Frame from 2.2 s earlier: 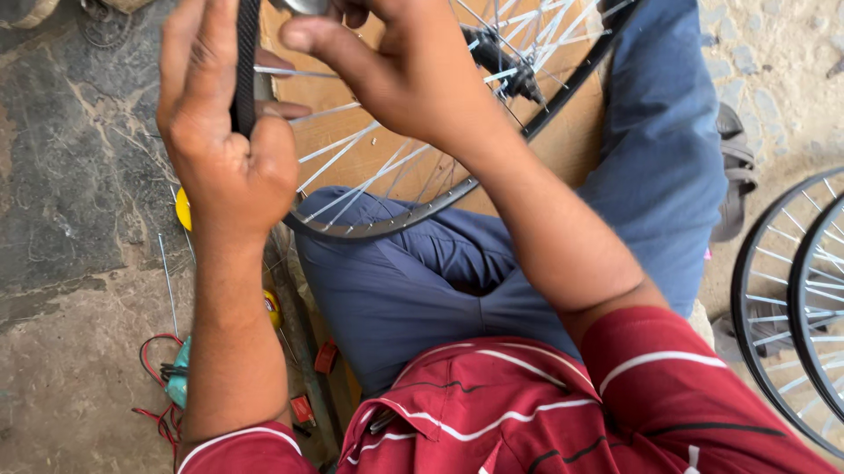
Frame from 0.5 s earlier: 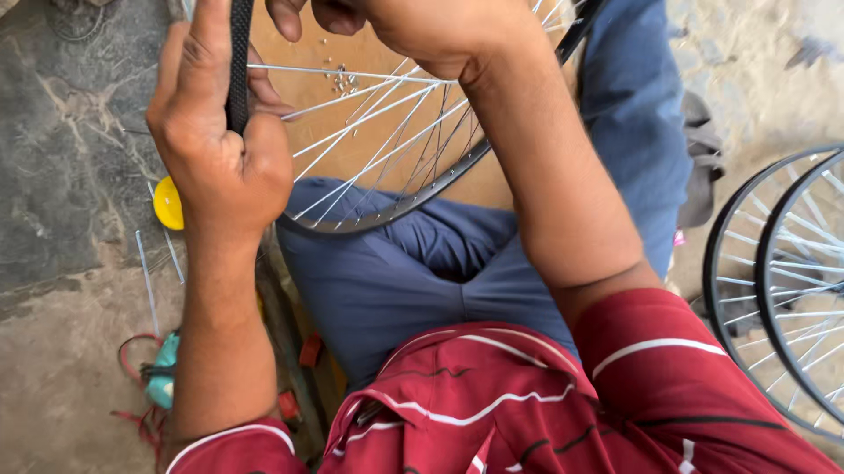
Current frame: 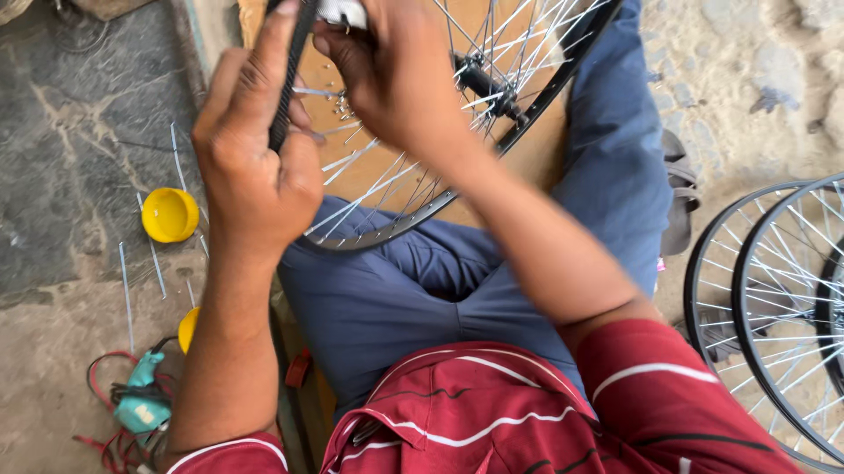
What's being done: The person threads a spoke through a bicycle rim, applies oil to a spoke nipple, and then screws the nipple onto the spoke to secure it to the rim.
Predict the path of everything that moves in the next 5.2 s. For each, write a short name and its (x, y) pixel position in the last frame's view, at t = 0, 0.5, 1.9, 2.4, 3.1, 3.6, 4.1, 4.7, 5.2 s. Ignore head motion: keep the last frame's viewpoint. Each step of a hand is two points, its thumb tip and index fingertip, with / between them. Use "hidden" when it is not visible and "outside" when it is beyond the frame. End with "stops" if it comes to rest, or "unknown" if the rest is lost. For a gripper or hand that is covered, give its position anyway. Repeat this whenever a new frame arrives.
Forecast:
black spoked bicycle wheel: (475, 82) (496, 65) (500, 73) (473, 71) (498, 69) (502, 67) (497, 65) (471, 71) (486, 77)
round silver spoke wrench: (343, 12) (362, 28) (329, 29) (337, 42) (326, 43) (323, 35) (326, 50) (330, 67) (313, 77)
left hand: (276, 129)/(281, 35) (282, 147)/(300, 57) (280, 136)/(293, 56) (282, 129)/(285, 53) (278, 135)/(273, 46) (278, 139)/(269, 49) (293, 127)/(263, 75) (300, 132)/(289, 75) (288, 136)/(271, 74)
right hand: (310, 40)/(324, 37) (355, 32)/(348, 10) (344, 36)/outside (310, 87)/(319, 55) (317, 65)/(343, 62) (307, 56)/(314, 33) unknown

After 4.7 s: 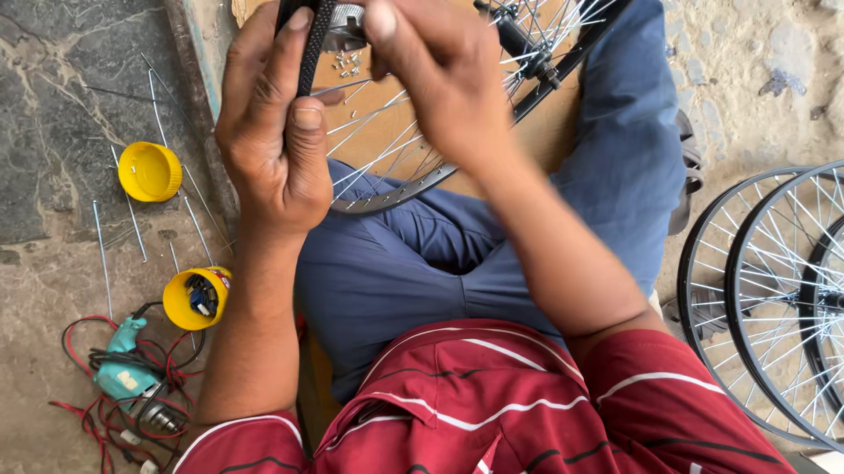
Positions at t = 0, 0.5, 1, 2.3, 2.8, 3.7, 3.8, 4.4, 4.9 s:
black spoked bicycle wheel: (508, 39) (517, 48) (516, 31) (486, 45) (554, 19) (564, 40) (571, 47) (535, 31) (541, 35)
round silver spoke wrench: (344, 24) (322, 35) (296, 23) hidden outside outside (389, 5) outside (389, 0)
left hand: (309, 99)/(298, 31) (293, 103)/(274, 28) (243, 109)/(223, 35) (319, 77)/outside (323, 78)/outside (335, 63)/outside (338, 68)/outside (291, 55)/outside (296, 40)/outside
right hand: (382, 15)/(368, 35) (312, 64)/(324, 14) (292, 22)/outside unknown

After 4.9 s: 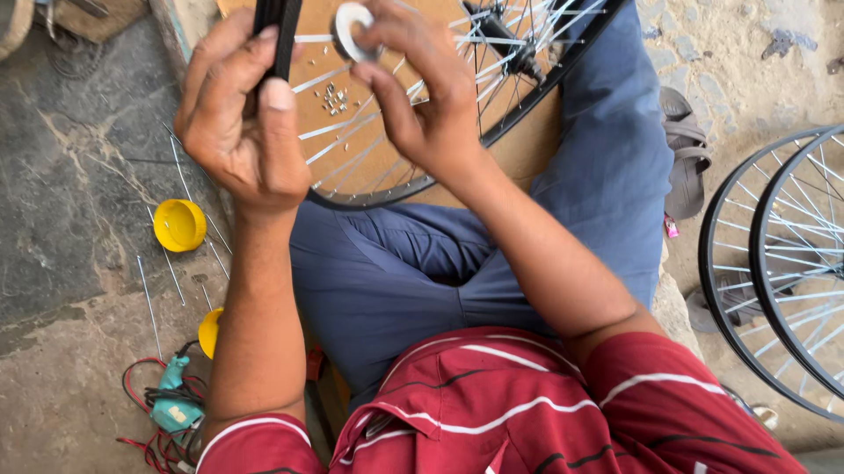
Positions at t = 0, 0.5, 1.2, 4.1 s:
black spoked bicycle wheel: (494, 39) (504, 35) (514, 27) (489, 47)
round silver spoke wrench: (355, 32) (333, 44) (324, 35) hidden
left hand: (278, 78)/(269, 33) (280, 62)/(284, 26) (290, 68)/(287, 25) (341, 117)/(308, 50)
right hand: (365, 66)/(375, 40) (323, 59)/(322, 3) (316, 65)/(322, 9) (442, 5)/outside

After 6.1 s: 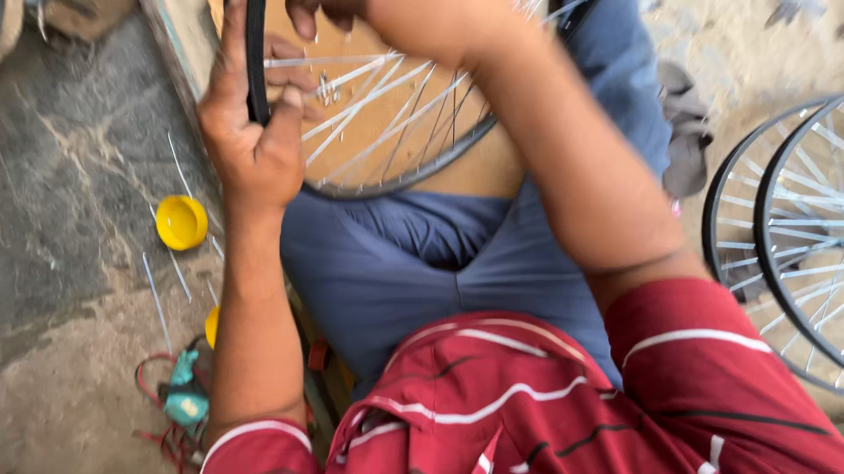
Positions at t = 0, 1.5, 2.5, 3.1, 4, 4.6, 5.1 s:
black spoked bicycle wheel: (442, 46) outside (448, 34) (446, 11) (487, 4) (470, 25) outside
round silver spoke wrench: hidden outside (380, 70) (396, 71) (345, 55) (300, 76) (311, 16)
left hand: (286, 97)/(243, 14) (323, 105)/(298, 54) (337, 111)/(326, 59) (337, 110)/(326, 61) (303, 105)/(293, 55) (269, 115)/(257, 65) (297, 97)/(261, 38)
right hand: (306, 1)/(309, 23) (428, 4)/outside (361, 63)/(343, 31) (370, 93)/(372, 67) (321, 62)/(337, 15) (302, 90)/(290, 56) (289, 27)/(304, 3)

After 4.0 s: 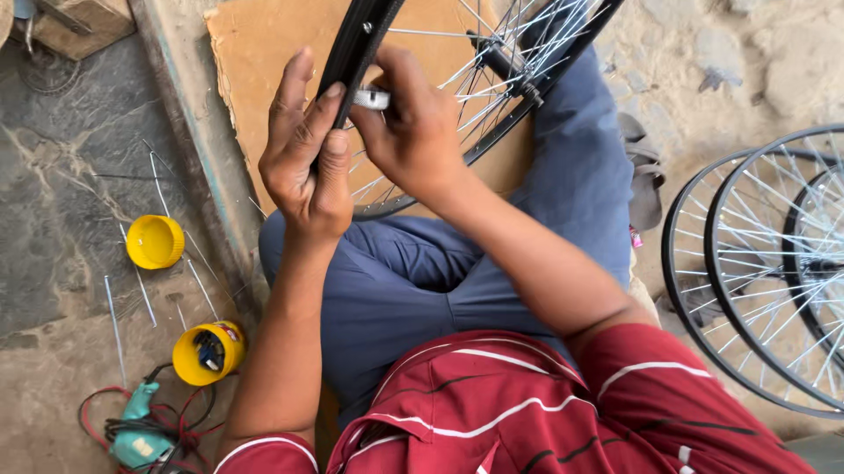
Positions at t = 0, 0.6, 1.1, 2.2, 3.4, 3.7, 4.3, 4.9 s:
black spoked bicycle wheel: (498, 66) (481, 81) (490, 60) (474, 67) (479, 59) (486, 73) (474, 66) (495, 75)
round silver spoke wrench: (372, 99) (328, 114) (345, 65) (318, 69) (363, 68) (387, 74) (366, 66) (350, 61)
left hand: (336, 138)/(332, 96) (301, 145)/(297, 102) (326, 132)/(303, 80) (292, 136)/(279, 65) (324, 133)/(335, 54) (336, 137)/(352, 56) (334, 129)/(345, 34) (344, 102)/(330, 45)
right hand: (349, 104)/(368, 66) (332, 126)/(319, 97) (324, 74)/(341, 55) (338, 75)/(322, 51) (373, 76)/(346, 59) (357, 89)/(368, 40) (365, 83)/(356, 72) (400, 12)/(396, 9)

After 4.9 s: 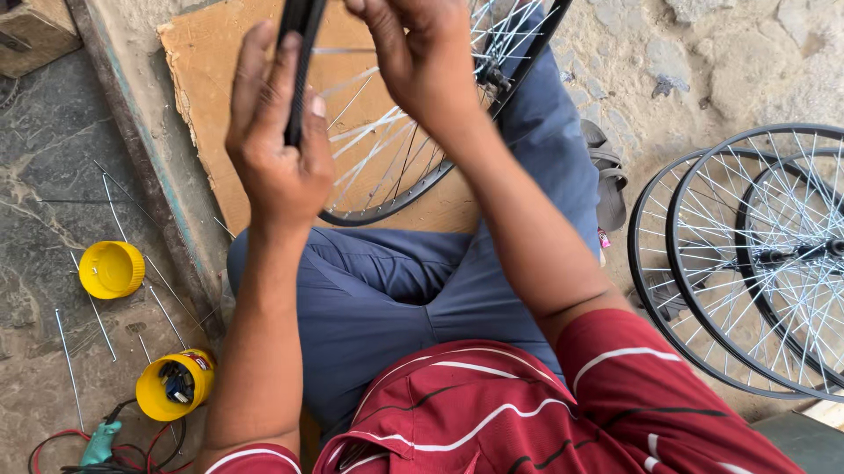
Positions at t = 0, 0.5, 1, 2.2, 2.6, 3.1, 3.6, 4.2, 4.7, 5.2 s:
black spoked bicycle wheel: (462, 66) (454, 58) (453, 55) (488, 39) (483, 49) (477, 44) (487, 54) (495, 65) (489, 59) (496, 51)
round silver spoke wrench: (311, 55) (298, 52) (300, 49) (332, 71) (356, 65) (362, 42) (298, 55) (304, 81) (321, 60) (342, 62)
left hand: (307, 99)/(288, 39) (279, 94)/(264, 35) (278, 92)/(268, 38) (322, 105)/(310, 47) (330, 112)/(316, 59) (315, 126)/(299, 47) (287, 139)/(272, 43) (294, 162)/(304, 74) (285, 144)/(302, 64) (295, 142)/(321, 59)
right hand: (360, 3)/outside (309, 35)/(301, 39) (299, 69)/(309, 45) (322, 88)/(325, 48) (330, 58)/(346, 39) (374, 51)/(382, 17) (321, 103)/(308, 50) (285, 117)/(278, 56) (312, 74)/(322, 59) (314, 93)/(323, 19)

